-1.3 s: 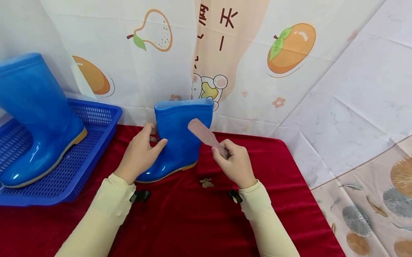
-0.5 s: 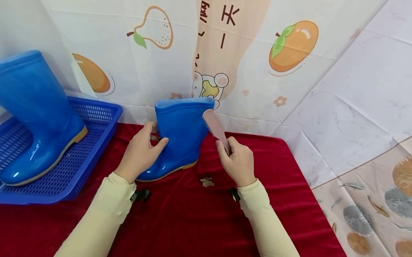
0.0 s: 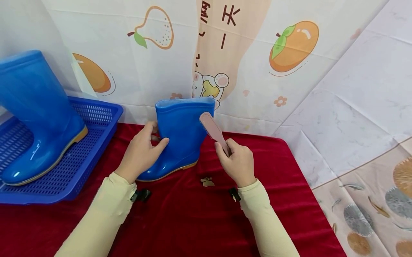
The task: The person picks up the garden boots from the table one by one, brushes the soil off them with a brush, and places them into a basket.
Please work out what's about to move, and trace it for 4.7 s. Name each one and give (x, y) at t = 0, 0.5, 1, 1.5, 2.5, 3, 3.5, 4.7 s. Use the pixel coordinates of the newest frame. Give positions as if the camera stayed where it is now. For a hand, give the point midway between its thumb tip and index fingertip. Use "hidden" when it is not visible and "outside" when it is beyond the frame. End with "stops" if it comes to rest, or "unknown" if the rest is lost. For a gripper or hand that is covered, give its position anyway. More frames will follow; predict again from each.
blue rubber boot: (179, 139) (179, 140) (180, 141) (180, 141) (164, 135) (166, 134) (182, 140) (184, 135)
pink cleaning brush: (214, 132) (214, 133) (214, 133) (224, 131) (228, 126) (225, 128) (228, 129) (230, 128)
left hand: (161, 132) (161, 132) (165, 134) (166, 136) (150, 121) (150, 119) (167, 127) (165, 133)
right hand: (221, 151) (221, 152) (221, 152) (229, 149) (234, 146) stops

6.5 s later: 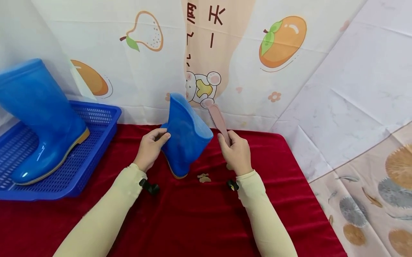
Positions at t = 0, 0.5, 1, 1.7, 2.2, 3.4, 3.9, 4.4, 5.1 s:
blue rubber boot: (183, 138) (168, 137) (172, 142) (177, 139) (169, 134) (182, 142) (178, 139) (174, 137) (174, 137)
pink cleaning brush: (220, 124) (219, 124) (214, 126) (212, 127) (204, 133) (203, 132) (202, 125) (190, 136) (190, 139)
brown strip of mud: hidden (172, 137) (175, 143) (180, 139) (177, 137) (185, 144) (181, 138) (176, 137) (174, 137)
left hand: (166, 132) (161, 136) (162, 136) (169, 137) (156, 123) (167, 139) (160, 134) (158, 131) (158, 131)
right hand: (222, 141) (220, 141) (217, 143) (216, 144) (209, 146) (204, 142) (210, 136) (196, 142) (195, 144)

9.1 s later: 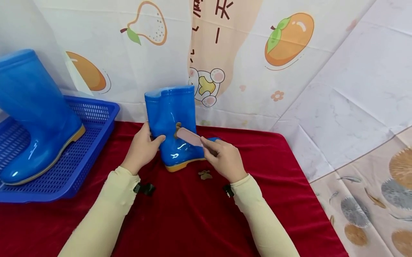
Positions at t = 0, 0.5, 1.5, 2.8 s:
pink cleaning brush: (195, 141) (194, 139) (208, 126) hidden
brown strip of mud: (178, 129) (173, 131) (187, 187) (187, 187)
right hand: (200, 145) (199, 144) (214, 144) unknown

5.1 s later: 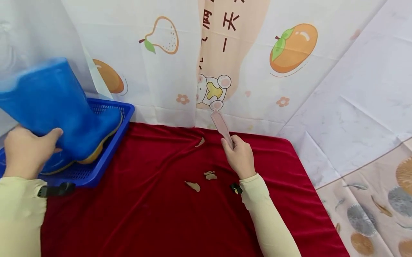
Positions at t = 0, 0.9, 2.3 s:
blue rubber boot: (81, 104) (71, 132) (71, 132)
pink cleaning brush: (223, 128) (225, 127) (228, 136)
right hand: (225, 144) (227, 143) (233, 151)

